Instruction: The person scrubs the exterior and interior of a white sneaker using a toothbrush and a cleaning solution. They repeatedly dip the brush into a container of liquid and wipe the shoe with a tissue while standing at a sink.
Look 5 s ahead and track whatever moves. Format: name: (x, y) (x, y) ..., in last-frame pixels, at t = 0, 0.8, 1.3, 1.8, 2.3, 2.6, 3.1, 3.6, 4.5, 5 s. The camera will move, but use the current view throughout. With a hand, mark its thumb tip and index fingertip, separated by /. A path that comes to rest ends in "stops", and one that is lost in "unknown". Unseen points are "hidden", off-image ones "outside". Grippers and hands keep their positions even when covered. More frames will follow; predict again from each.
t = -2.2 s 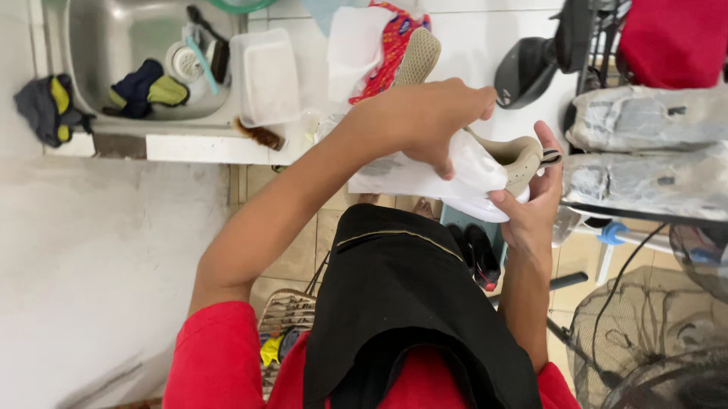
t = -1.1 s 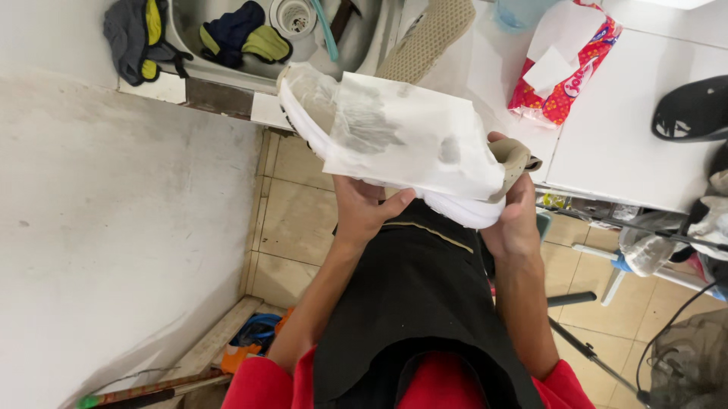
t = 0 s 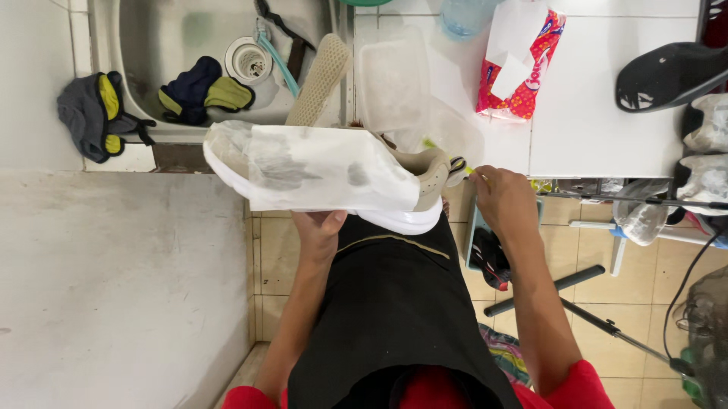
beige sneaker with white sole: (330, 173) (349, 164) (333, 165) (340, 165) (354, 163) (352, 166) (347, 169) (352, 173) (343, 180) (355, 182)
damp white tissue: (330, 170) (355, 157) (338, 158) (345, 157) (357, 155) (352, 158) (353, 162) (355, 164) (344, 171) (361, 178)
lime green toothbrush: (466, 169) (463, 199) (488, 188) (460, 184) (429, 180) (428, 191) (501, 162) (506, 169) (479, 161) (509, 174)
left hand: (349, 216)/(306, 171) (367, 203)/(330, 165) (352, 200)/(312, 167) (361, 201)/(306, 162) (372, 200)/(317, 159) (367, 202)/(314, 162) (364, 203)/(319, 169) (366, 208)/(322, 172) (355, 211)/(309, 177) (369, 218)/(339, 184)
right hand: (476, 183)/(477, 182) (475, 204)/(480, 200) (503, 198)/(510, 184) (470, 193)/(469, 190) (452, 187)/(453, 184) (449, 193)/(448, 192) (524, 175)/(521, 172) (534, 189)/(529, 185) (500, 176)/(499, 175) (542, 193)/(538, 192)

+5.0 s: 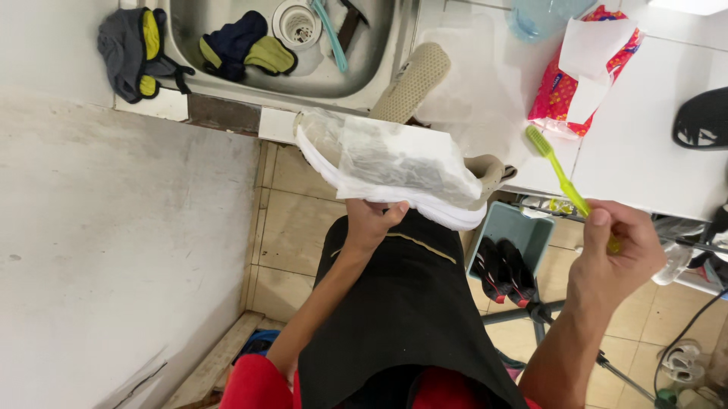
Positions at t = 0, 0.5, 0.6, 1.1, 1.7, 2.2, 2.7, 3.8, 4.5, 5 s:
beige sneaker with white sole: (398, 168) (407, 179) (408, 179) (412, 176) (384, 175) (391, 181) (392, 182) (381, 175) (386, 190) (384, 191)
damp white tissue: (405, 165) (422, 187) (423, 186) (424, 178) (389, 174) (399, 181) (405, 189) (385, 178) (392, 204) (385, 200)
lime green toothbrush: (569, 187) (464, 183) (468, 182) (441, 213) (554, 167) (562, 178) (504, 198) (504, 180) (525, 208) (528, 234)
left hand: (407, 208)/(379, 167) (418, 225)/(399, 191) (419, 226)/(394, 189) (425, 227)/(404, 184) (395, 213)/(367, 173) (401, 222)/(372, 179) (406, 228)/(394, 196) (396, 216)/(369, 173) (402, 236)/(390, 201) (398, 234)/(385, 199)
right hand: (603, 212)/(596, 211) (498, 195)/(494, 196) (511, 198)/(505, 197) (473, 213)/(470, 210) (578, 181)/(581, 183) (592, 196)/(588, 198) (540, 211)/(535, 211) (516, 192)/(519, 195) (565, 222)/(555, 223) (554, 244)/(545, 237)

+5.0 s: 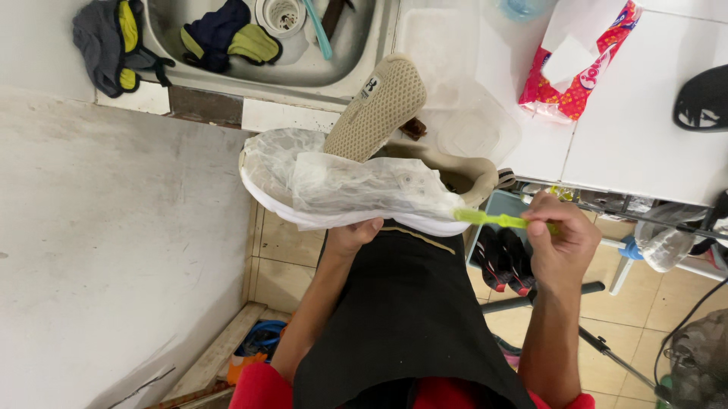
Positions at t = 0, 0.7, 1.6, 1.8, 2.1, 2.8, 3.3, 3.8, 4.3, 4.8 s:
beige sneaker with white sole: (369, 180) (355, 175) (344, 190) (341, 197) (333, 211) (330, 196) (340, 182) (313, 181) (310, 179) (321, 190)
damp white tissue: (370, 190) (352, 179) (343, 215) (341, 232) (335, 252) (339, 220) (347, 202) (320, 196) (317, 191) (324, 222)
lime green toothbrush: (510, 222) (505, 220) (506, 169) (544, 220) (498, 283) (495, 237) (485, 230) (526, 190) (506, 186) (477, 229)
left hand: (383, 224)/(370, 189) (374, 216)/(336, 171) (358, 234)/(362, 212) (326, 189)/(350, 192) (276, 162)/(331, 173) (317, 195)/(344, 179) (361, 219)/(350, 183) (340, 216)/(334, 189) (338, 214)/(332, 194) (325, 183)/(351, 191)
right hand: (535, 232)/(527, 225) (522, 222)/(521, 220) (525, 183)/(529, 185) (583, 234)/(572, 232) (532, 285)/(530, 283) (521, 285)/(513, 271) (499, 274)/(498, 258) (545, 217)/(544, 209) (526, 203)/(521, 199) (530, 259)/(521, 247)

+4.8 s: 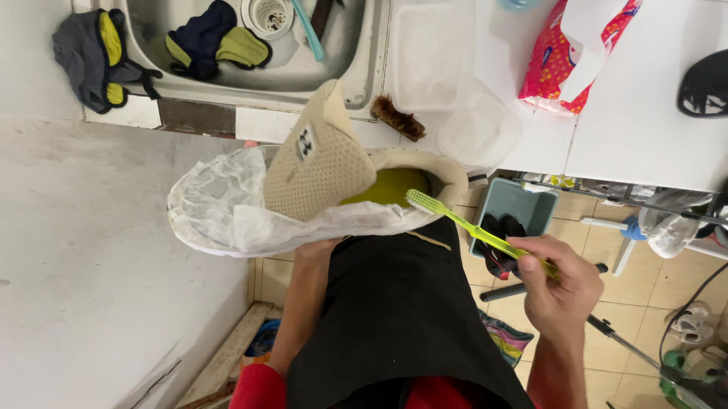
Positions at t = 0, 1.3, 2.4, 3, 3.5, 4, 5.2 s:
beige sneaker with white sole: (318, 195) (311, 236) (655, 217) (643, 126) (629, 116) stops
damp white tissue: (324, 227) (342, 308) (648, 230) (629, 132) (619, 127) stops
lime green toothbrush: (480, 233) (580, 270) outside (699, 225) outside outside outside
small clear square plastic container: (479, 128) (479, 128) (479, 128) (489, 138) (469, 125) outside outside
left hand: (323, 189)/(349, 197) (246, 169)/(289, 164) (549, 261)/(561, 216) (470, 169)/(454, 141) (439, 152)/(428, 119) outside outside
right hand: (535, 263)/(525, 250) (612, 310)/(585, 285) (690, 307)/(681, 285) (654, 207)/(641, 215) (672, 260)/(633, 255) outside outside

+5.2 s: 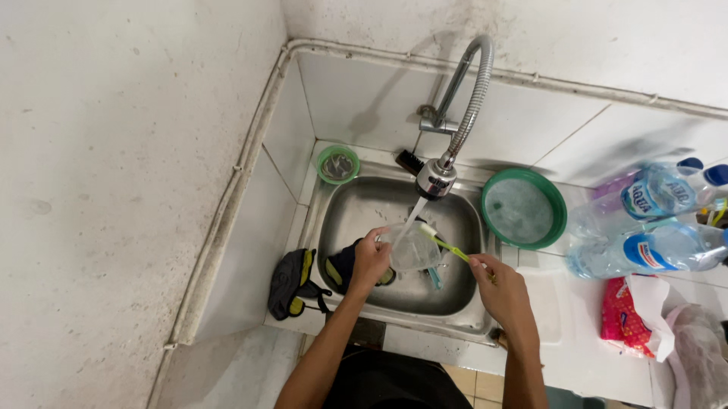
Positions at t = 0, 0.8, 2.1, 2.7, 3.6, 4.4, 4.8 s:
lime green toothbrush: (454, 250) (424, 269) (470, 223) (483, 137) (576, 313) outside outside
small clear square plastic container: (409, 247) (393, 251) (408, 242) (415, 242) (482, 301) (584, 374) (583, 363)
left hand: (389, 256)/(392, 239) (377, 256)/(382, 233) (384, 248)/(386, 222) (393, 248)/(393, 222) (459, 298)/(465, 272) (580, 387)/(570, 358) (586, 385)/(567, 359)
right hand: (475, 265)/(467, 269) (442, 283)/(437, 277) (479, 247)/(472, 255) (452, 170)/(462, 165) (519, 331)/(539, 348) outside outside

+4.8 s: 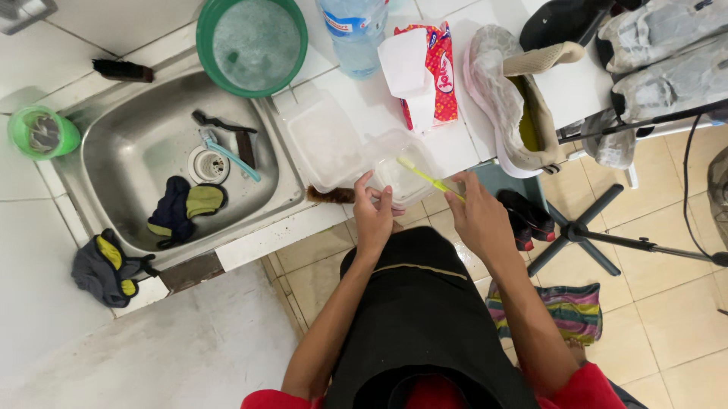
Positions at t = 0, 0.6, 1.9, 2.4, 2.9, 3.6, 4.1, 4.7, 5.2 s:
lime green toothbrush: (436, 183) (548, 163) (577, 141) (584, 157) (434, 186) (452, 196) (452, 196) (452, 196) hidden
dry white tissue: (407, 73) (407, 73) (407, 73) (407, 73) (407, 73) (474, 93) (593, 165) (518, 159) (618, 152)
left hand: (386, 193)/(371, 177) (494, 160)/(488, 150) (521, 134)/(523, 115) (507, 158)/(508, 144) (425, 220)/(419, 220) (420, 169)/(408, 151) (589, 162)/(611, 133) (498, 161)/(508, 146) (619, 194)/(649, 155)
right hand: (447, 195)/(453, 190) (555, 185)/(552, 175) (578, 181)/(572, 177) (593, 177)/(580, 169) (453, 199)/(437, 187) (517, 96)/(516, 88) (711, 130)/(657, 85) (585, 150)/(574, 142) (664, 136)/(667, 115)

